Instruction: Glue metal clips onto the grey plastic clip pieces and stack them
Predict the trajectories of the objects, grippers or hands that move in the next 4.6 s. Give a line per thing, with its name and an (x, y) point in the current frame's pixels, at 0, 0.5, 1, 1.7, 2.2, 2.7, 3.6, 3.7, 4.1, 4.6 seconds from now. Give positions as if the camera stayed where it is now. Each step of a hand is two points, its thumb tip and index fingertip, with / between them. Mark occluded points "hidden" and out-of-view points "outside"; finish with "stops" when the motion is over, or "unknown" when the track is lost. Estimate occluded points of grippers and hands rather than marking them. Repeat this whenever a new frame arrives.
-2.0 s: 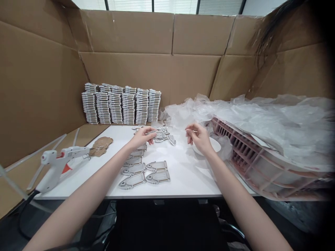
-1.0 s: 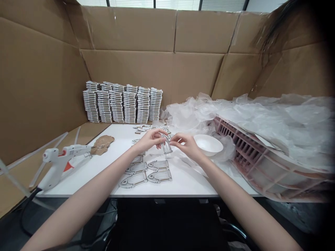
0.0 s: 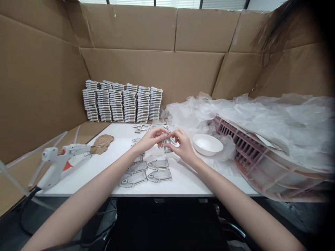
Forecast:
grey fish-shaped piece: (167, 144) (164, 141) (158, 155) stops
grey fish-shaped piece: hidden hidden hidden (155, 131) (158, 125) (154, 124) (156, 128) (158, 130) (165, 135) (165, 134)
left hand: (169, 136)/(170, 135) (166, 141)/(164, 138) (157, 154)/(155, 152) (161, 140)/(162, 138) (159, 132)/(161, 126) (153, 127)/(154, 123) (159, 133)/(159, 121) (161, 134)/(162, 124) (164, 132)/(159, 128) (167, 136)/(160, 130)
right hand: (164, 143)/(169, 140) (165, 147)/(167, 140) (162, 152)/(162, 153) (195, 132)/(195, 135) (199, 143)/(200, 144) (206, 131)/(203, 133) (195, 125)/(196, 130) (189, 128)/(190, 132) (172, 136)/(175, 139) (171, 136)/(176, 140)

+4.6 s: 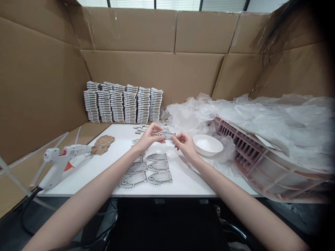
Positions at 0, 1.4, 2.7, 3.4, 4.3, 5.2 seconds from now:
grey fish-shaped piece: (165, 135) (166, 140) (160, 150) stops
left hand: (167, 137)/(160, 131) (167, 142)/(167, 139) (159, 149)/(159, 148) (159, 141)/(161, 138) (158, 135)/(161, 133) (163, 133)/(163, 133)
right hand: (171, 136)/(176, 141) (167, 142)/(168, 140) (171, 151)/(160, 152) (199, 134)/(198, 135) (199, 139)/(204, 143) (189, 129)/(188, 131)

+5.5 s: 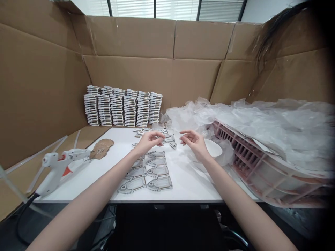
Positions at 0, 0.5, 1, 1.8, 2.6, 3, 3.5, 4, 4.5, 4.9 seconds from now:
grey fish-shaped piece: (161, 137) (169, 139) (168, 139) (168, 140) (159, 148) (159, 149) stops
left hand: (165, 139)/(165, 139) (167, 140)/(168, 134) (169, 141)/(169, 136) (169, 142)/(169, 138) (159, 146)/(159, 146) (159, 148)/(159, 148) (160, 146)/(160, 146) (160, 146)/(162, 144) (155, 140)/(158, 138) (156, 137)/(158, 136)
right hand: (180, 137)/(181, 134) (175, 138)/(177, 138) (173, 139)/(175, 141) (170, 142)/(172, 142) (167, 149)/(164, 147) (164, 154)/(160, 152) (168, 147)/(165, 146) (198, 149)/(197, 149) (200, 145)/(199, 146) (201, 138)/(203, 141)

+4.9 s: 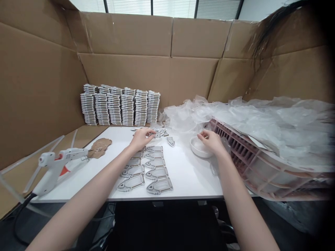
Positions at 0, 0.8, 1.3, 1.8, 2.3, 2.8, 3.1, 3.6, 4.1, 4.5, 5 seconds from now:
grey fish-shaped piece: (153, 133) (159, 135) (167, 139) (167, 138) (167, 138) (166, 139) (165, 139) (155, 142) stops
grey fish-shaped piece: (171, 142) (171, 142) (171, 142) (171, 142) (171, 142) (171, 142) (171, 142) (171, 142) (171, 142) (169, 140) (163, 134)
left hand: (154, 135)/(156, 134) (163, 137)/(163, 135) (166, 139)/(166, 136) (166, 138)/(166, 136) (166, 139)/(166, 136) (167, 141)/(167, 135) (166, 141)/(166, 138) (154, 141)/(154, 139) (153, 137)/(154, 138) (156, 134)/(158, 134) (159, 134)/(158, 130)
right hand: (198, 135)/(200, 139) (180, 135)/(180, 134) (173, 137)/(175, 138) (171, 137)/(175, 141) (170, 139)/(175, 141) (167, 142)/(171, 141) (168, 141)/(167, 140) (171, 141)/(169, 143) (171, 148)/(172, 146) (174, 143)/(172, 143) (187, 133)/(186, 135)

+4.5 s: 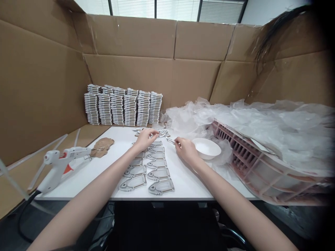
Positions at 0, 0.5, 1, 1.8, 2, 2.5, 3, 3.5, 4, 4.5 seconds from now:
grey fish-shaped piece: (154, 134) (154, 132) (145, 125) (143, 128) (149, 128) (154, 130) (152, 128) (149, 128) (148, 131) (139, 143)
grey fish-shaped piece: (171, 141) (165, 135) stops
left hand: (158, 135)/(160, 135) (161, 135)/(160, 130) (149, 125)/(147, 121) (148, 125)/(145, 120) (155, 132)/(154, 127) (158, 132)/(157, 128) (154, 130)/(153, 126) (148, 129)/(148, 127) (149, 132)/(149, 129) (144, 140)/(143, 138)
right hand: (176, 144)/(174, 144) (189, 134)/(189, 136) (199, 148)/(200, 148) (201, 133)/(201, 137) (192, 133)/(192, 135) (177, 140)/(178, 142) (175, 143)/(175, 143) (172, 146)/(172, 148) stops

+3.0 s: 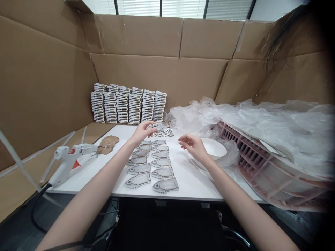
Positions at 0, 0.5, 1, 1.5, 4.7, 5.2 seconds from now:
grey fish-shaped piece: (157, 127) (153, 127) (153, 130) (144, 141) stops
left hand: (159, 128)/(157, 125) (152, 128)/(152, 126) (153, 130)/(154, 128) (149, 139)/(147, 137) (146, 138)/(144, 137) (147, 137)/(144, 136)

